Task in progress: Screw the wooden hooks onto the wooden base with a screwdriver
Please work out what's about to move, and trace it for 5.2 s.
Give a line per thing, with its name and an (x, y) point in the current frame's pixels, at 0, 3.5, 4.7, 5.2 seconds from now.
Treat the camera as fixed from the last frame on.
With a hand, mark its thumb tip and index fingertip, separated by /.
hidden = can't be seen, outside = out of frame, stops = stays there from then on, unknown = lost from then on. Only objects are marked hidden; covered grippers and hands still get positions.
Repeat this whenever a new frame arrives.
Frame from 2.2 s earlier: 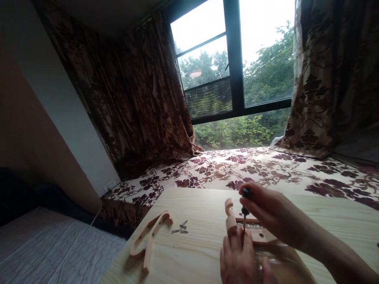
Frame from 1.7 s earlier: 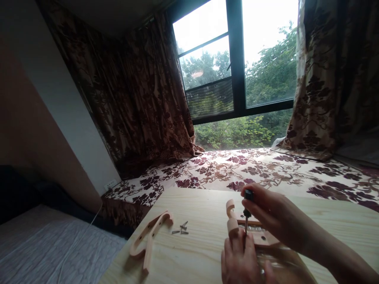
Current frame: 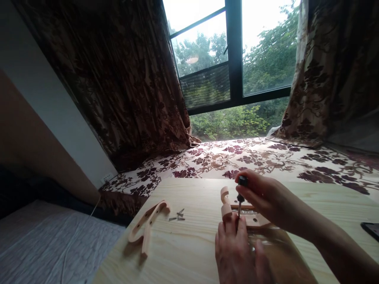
left hand: (249, 244)/(240, 218) (265, 239)/(243, 219) (254, 239)/(243, 217) (252, 241)/(243, 217)

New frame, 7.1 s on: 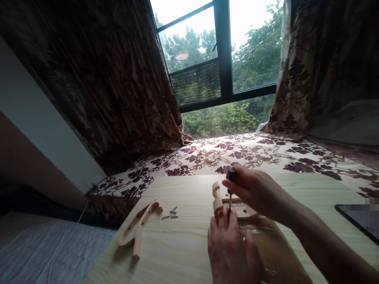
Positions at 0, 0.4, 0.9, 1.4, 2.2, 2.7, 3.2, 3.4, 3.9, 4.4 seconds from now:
left hand: (243, 232)/(234, 208) (242, 231)/(234, 209) (242, 231)/(233, 209) (236, 230)/(231, 209) (242, 230)/(233, 210) (240, 231)/(233, 210) (240, 231)/(233, 210) (239, 232)/(232, 211) (246, 238)/(235, 210) (224, 212)/(220, 198)

